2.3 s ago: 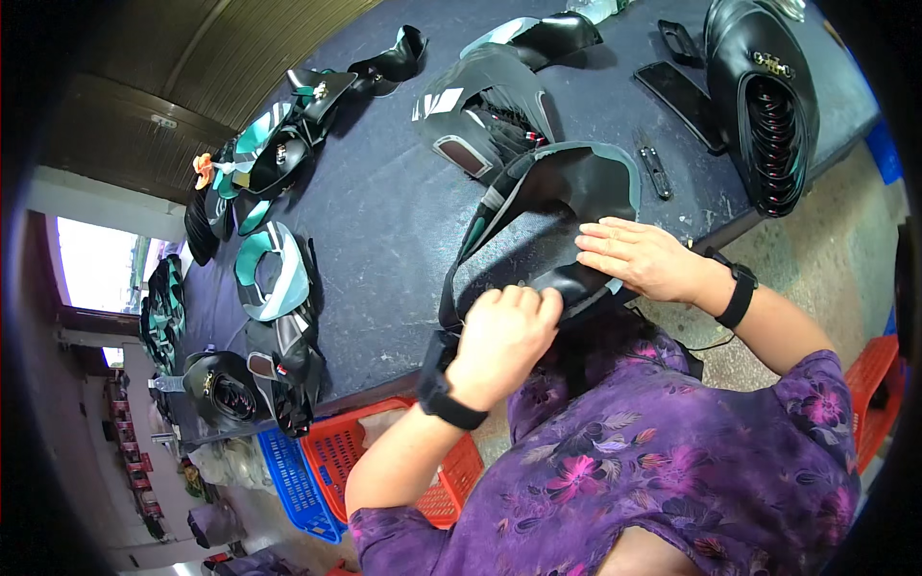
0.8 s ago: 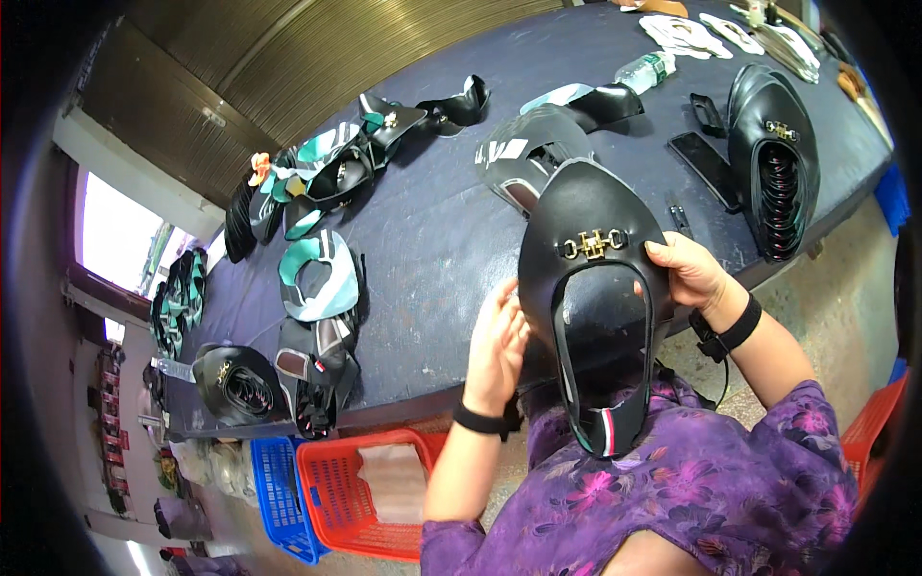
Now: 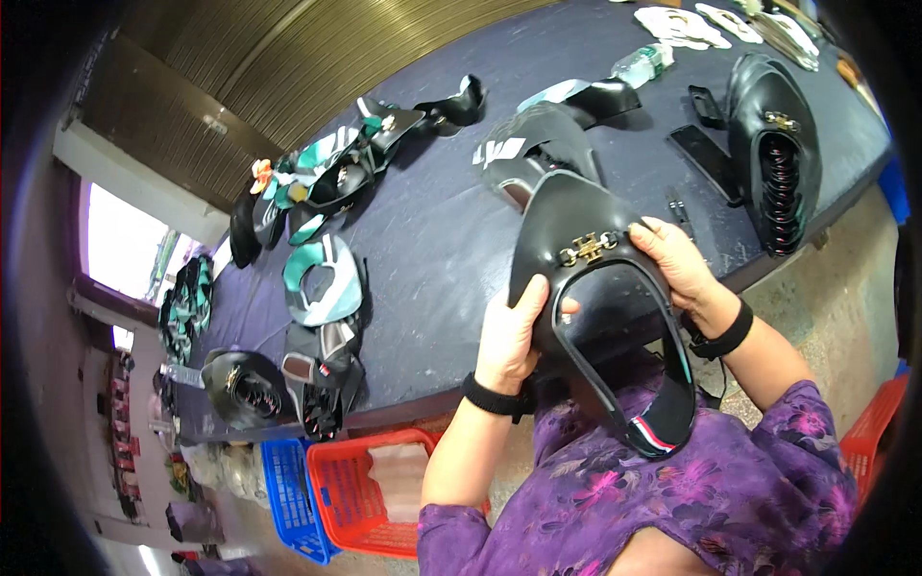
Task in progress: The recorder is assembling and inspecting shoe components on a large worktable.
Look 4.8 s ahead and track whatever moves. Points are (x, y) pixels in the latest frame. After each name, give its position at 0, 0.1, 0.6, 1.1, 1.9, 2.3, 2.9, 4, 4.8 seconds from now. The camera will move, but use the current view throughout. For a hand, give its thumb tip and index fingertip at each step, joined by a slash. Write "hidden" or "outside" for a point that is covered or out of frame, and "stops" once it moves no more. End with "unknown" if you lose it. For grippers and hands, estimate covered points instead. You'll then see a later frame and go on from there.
black leather shoe upper with gold buckle: (594, 276) (598, 269) (710, 204) (617, 174) (242, 394) (265, 373) (250, 385) (264, 376) (263, 363)
left hand: (540, 277)/(554, 272) (544, 275)/(554, 267) (613, 264)/(600, 225) (663, 447)/(643, 384) (294, 424)/(286, 425) (309, 418)/(302, 419) (291, 415)/(284, 412) (307, 411)/(299, 409) (257, 380)/(231, 380)
right hand: (631, 226)/(613, 231) (634, 224)/(614, 229) (766, 175)/(750, 161) (693, 148)/(674, 104) (522, 248)/(515, 241) (523, 252)/(520, 251) (509, 282)/(504, 279) (537, 296)/(533, 291) (537, 293)/(535, 288)

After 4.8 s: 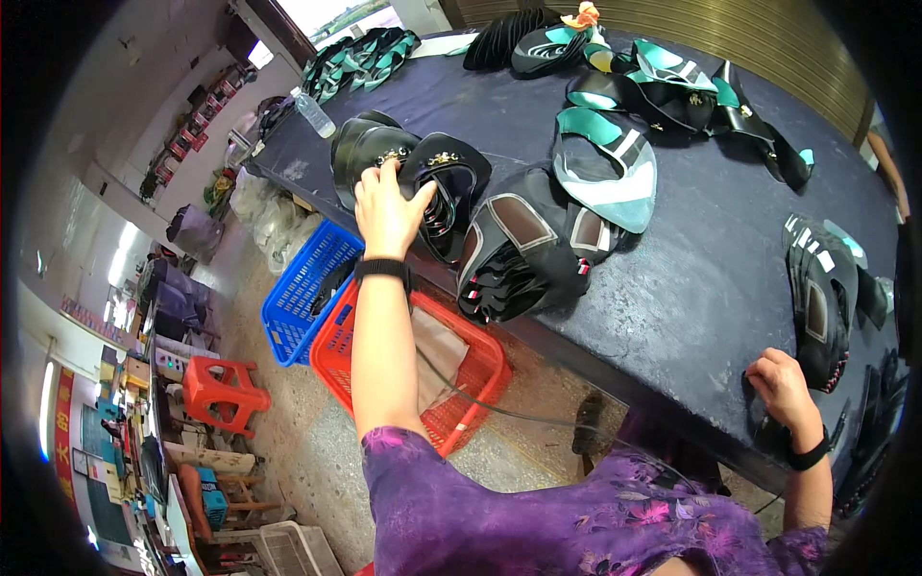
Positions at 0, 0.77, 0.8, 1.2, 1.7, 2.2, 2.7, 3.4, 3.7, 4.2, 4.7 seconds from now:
black leather shoe upper with gold buckle: (445, 176) (403, 186) (399, 184) (404, 179) (418, 180) stops
black leather shoe upper with gold buckle and teal inside: (605, 168) (605, 168) (605, 168) (605, 168) (597, 165) (787, 199) (747, 299) (747, 299) (745, 304) (745, 311) (731, 333)
left hand: (428, 188)/(393, 161) (351, 202)/(348, 195) (348, 208)/(346, 202) (377, 191)/(359, 183) (505, 337)/(491, 314) (571, 358)/(563, 327) (678, 426)/(688, 379) (725, 416)/(756, 378) (728, 412)/(752, 380) (731, 415)/(755, 383) (700, 442)/(728, 404)
right hand: (754, 380)/(758, 377) (750, 384)/(753, 380) (750, 385)/(753, 381) (757, 332)/(751, 316) (638, 234)/(630, 215) (835, 164)/(822, 123) (818, 325)/(821, 299) (800, 424)/(822, 395) (798, 411)/(819, 390) (810, 400)/(815, 400) (798, 408)/(816, 388)

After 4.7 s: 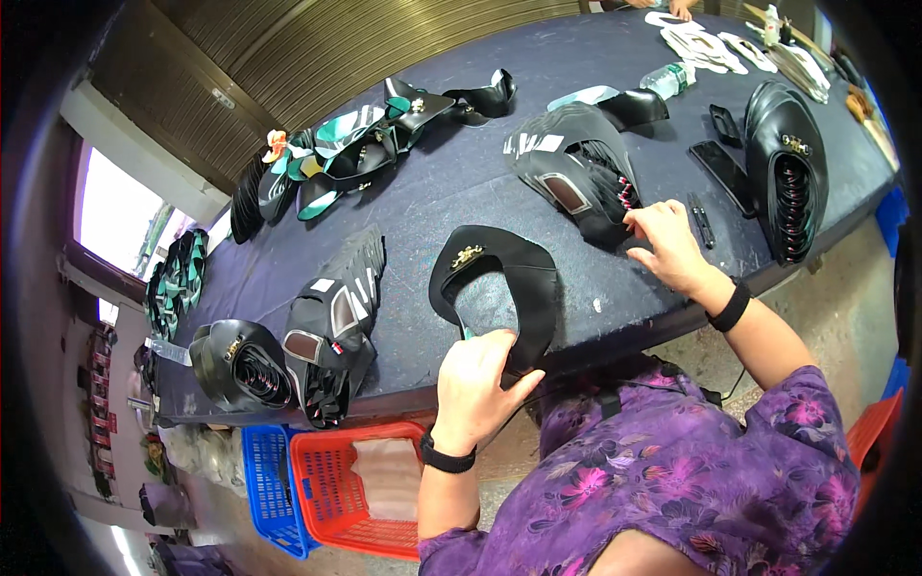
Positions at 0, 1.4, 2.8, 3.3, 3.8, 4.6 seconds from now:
black leather shoe upper with gold buckle and teal inside: (496, 279) (387, 266) (501, 250) (497, 250) (500, 258) (495, 266)
dark shoe lining with brown patches: (575, 170) (484, 254) (485, 300) stops
left hand: (534, 376)/(514, 336) (419, 337)/(373, 295) (547, 401)/(534, 362) (546, 404)/(514, 355) (539, 379)/(514, 330) (539, 387)/(521, 354)
right hand: (635, 257)/(630, 229) (526, 346)/(527, 326) (536, 225)/(523, 224) (531, 220)/(516, 220) (544, 236)/(533, 214) (550, 360)/(540, 347)

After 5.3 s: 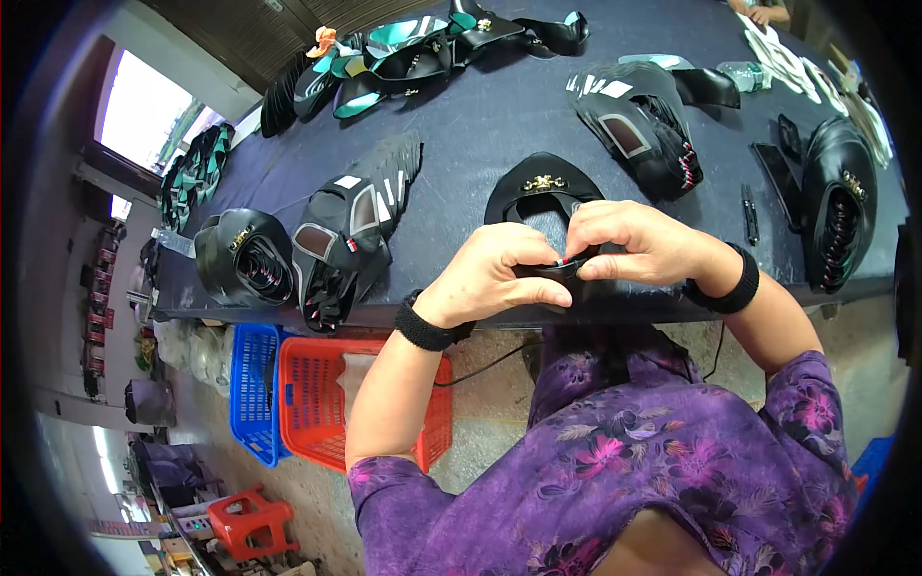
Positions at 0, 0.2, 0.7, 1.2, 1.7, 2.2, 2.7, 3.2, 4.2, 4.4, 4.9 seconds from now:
black leather shoe upper with gold buckle and teal inside: (543, 197) (542, 194) (543, 191) (548, 194) (557, 196) (586, 241) (582, 252) (585, 256) (598, 238) (596, 238) (607, 228)
dark shoe lining with brown patches: (546, 216) (546, 211) (544, 205) (543, 210) (559, 211) (582, 231) (566, 245) (549, 240) (583, 239) (580, 244) (597, 235)
left hand: (566, 309)/(548, 272) (567, 301)/(546, 269) (565, 294)/(547, 270) (566, 290)/(553, 281) (567, 320)/(555, 296) (561, 352)/(570, 323) (557, 366)/(554, 351) (539, 352)/(528, 356) (583, 388)/(563, 389) (575, 385)/(561, 388) (578, 389)/(568, 383)
right hand: (583, 284)/(574, 261) (584, 276)/(571, 255) (579, 272)/(569, 250) (579, 276)/(570, 252) (573, 285)/(569, 259) (604, 266)/(580, 267) (584, 263)/(568, 268) (621, 261)/(594, 264) (636, 270)/(602, 254) (645, 262)/(601, 254) (638, 234)/(629, 220)

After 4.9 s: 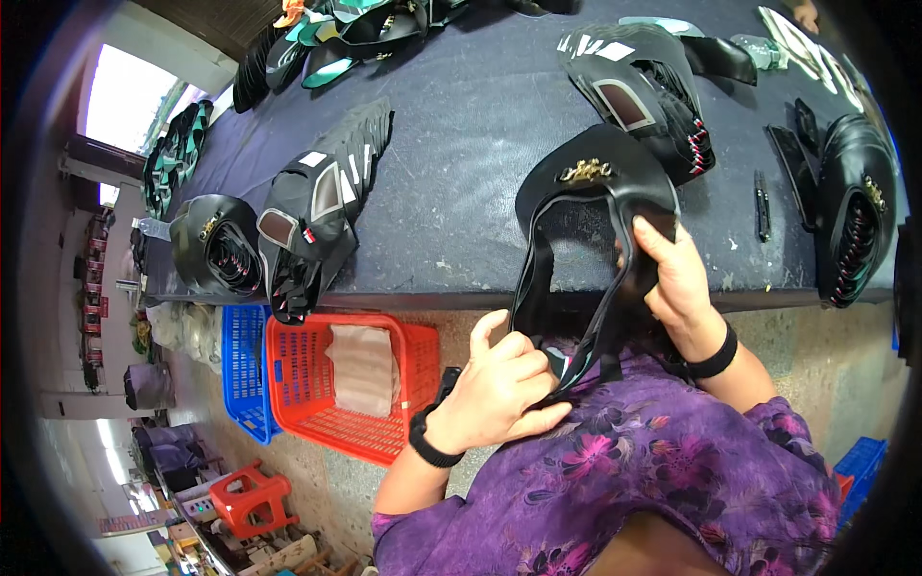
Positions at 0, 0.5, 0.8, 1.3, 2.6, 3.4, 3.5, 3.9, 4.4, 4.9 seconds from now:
black leather shoe upper with gold buckle and teal inside: (598, 216) (553, 199) (567, 195) (565, 186) (585, 200) (596, 173) (601, 165) (603, 210) (597, 218) (594, 216)
dark shoe lining with brown patches: (579, 252) (568, 218) (589, 218) (584, 202) (623, 210) (641, 196) (655, 200) (652, 220) stops
left hand: (556, 399)/(545, 392) (609, 357)/(598, 319) (579, 292)/(579, 280) (603, 307)/(611, 303) (646, 297)/(652, 272) (634, 284)/(656, 259) (622, 264)/(655, 227) (586, 251)/(605, 235) (563, 230)/(586, 223) (566, 231)/(581, 218)
right hand: (635, 224)/(625, 206) (642, 351)/(635, 297) (649, 362)/(658, 335) (650, 361)/(659, 339) (687, 311)/(712, 286) (667, 306)/(668, 275) (665, 308)/(662, 280) (651, 332)/(641, 288) (646, 340)/(640, 294) (645, 339)/(645, 301)

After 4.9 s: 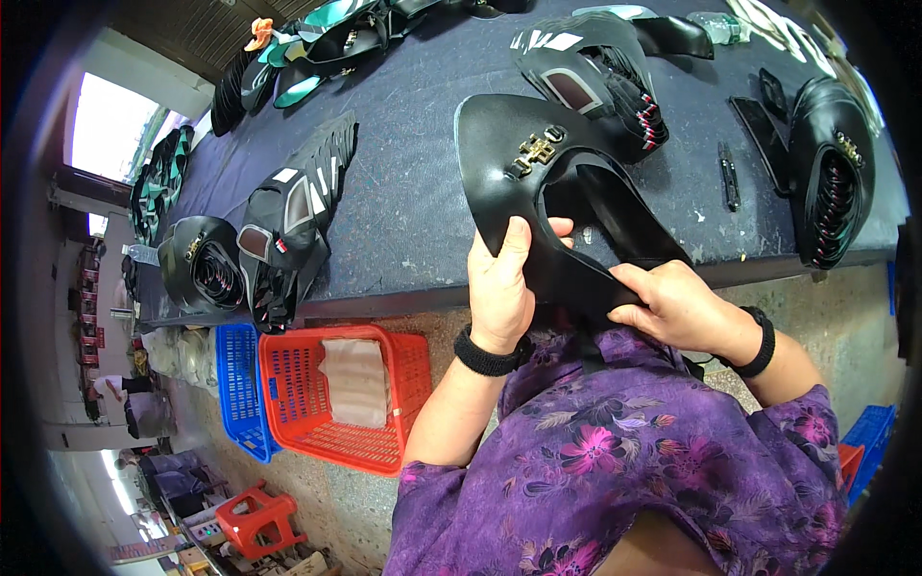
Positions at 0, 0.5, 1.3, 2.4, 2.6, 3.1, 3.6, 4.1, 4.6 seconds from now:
black leather shoe upper with gold buckle and teal inside: (546, 202) (562, 207) (596, 238) (576, 228) (577, 230) (582, 230) (583, 236) (579, 233) (546, 203)
dark shoe lining with brown patches: (605, 206) (590, 322) (588, 341) (577, 333) (578, 335) (585, 344) (573, 334) (566, 310) (560, 344)
left hand: (516, 218)/(533, 205) (483, 238)/(517, 229) (508, 251)/(525, 216) (494, 237)/(505, 200) (490, 240)/(507, 197) (488, 215)/(513, 191) (505, 225)/(521, 198) (503, 242)/(513, 222) (453, 158)/(478, 156)
right hand: (613, 320)/(609, 282) (684, 160)/(617, 127) (652, 258)/(616, 221) (671, 236)/(629, 190) (650, 225)/(629, 190) (648, 205)/(610, 197) (657, 219)/(600, 197) (618, 165)/(575, 158) (653, 234)/(588, 207)

